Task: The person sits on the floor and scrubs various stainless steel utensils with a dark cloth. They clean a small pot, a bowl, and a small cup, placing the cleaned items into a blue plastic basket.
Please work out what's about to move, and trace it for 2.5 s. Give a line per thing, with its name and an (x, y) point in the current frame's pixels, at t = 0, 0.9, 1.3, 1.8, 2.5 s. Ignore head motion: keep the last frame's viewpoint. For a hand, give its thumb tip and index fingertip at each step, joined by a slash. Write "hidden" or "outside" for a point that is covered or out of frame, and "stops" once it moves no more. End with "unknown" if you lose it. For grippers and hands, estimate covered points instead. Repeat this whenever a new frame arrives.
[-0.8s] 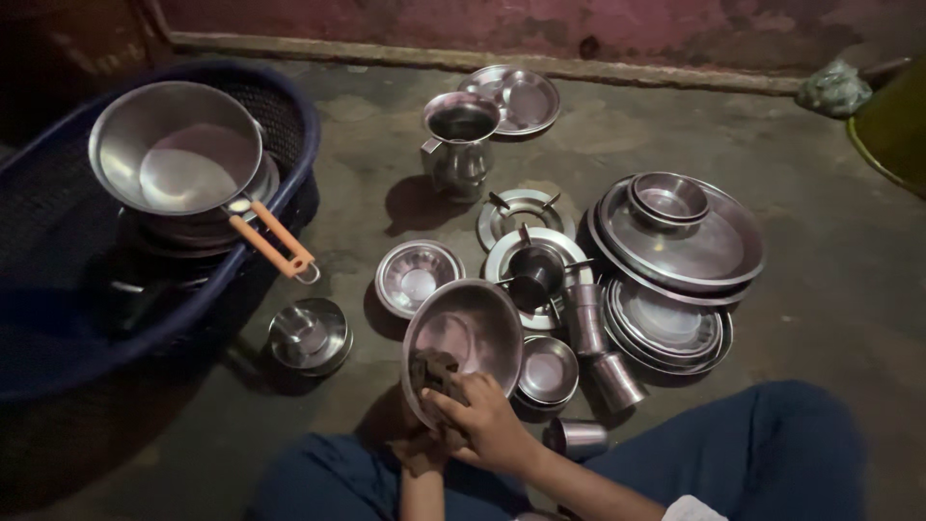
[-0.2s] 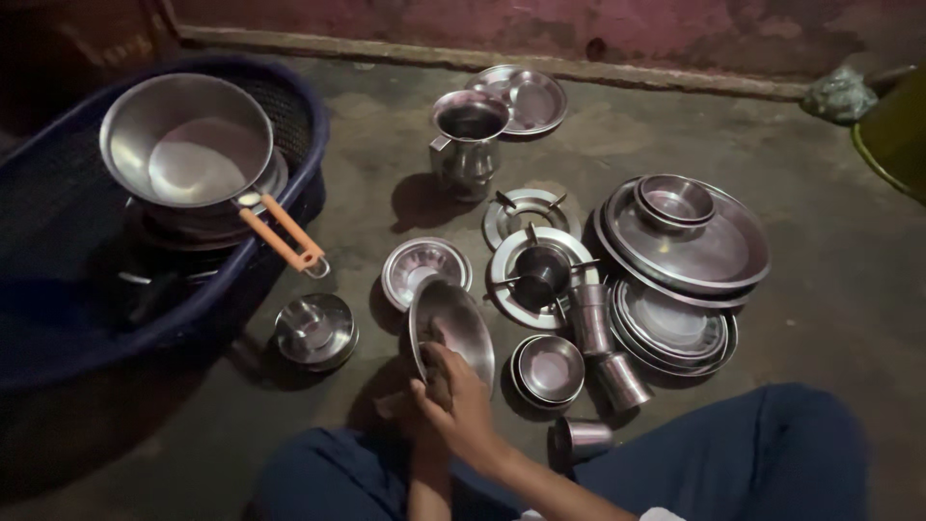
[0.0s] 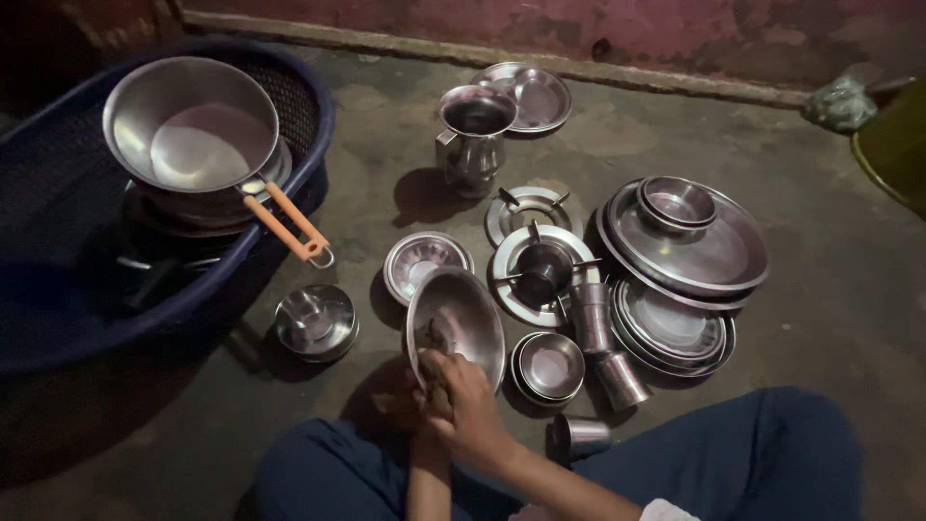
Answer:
large stainless steel bowl: hidden (422, 348) (416, 349) (458, 352) (458, 350)
dark scrubbing cloth: (433, 362) (524, 352) (511, 372) hidden hidden
right hand: (423, 401)/(428, 353) (527, 399)/(526, 360) (505, 372)/(505, 341) (527, 331)/(518, 336) (523, 334)/(510, 343)

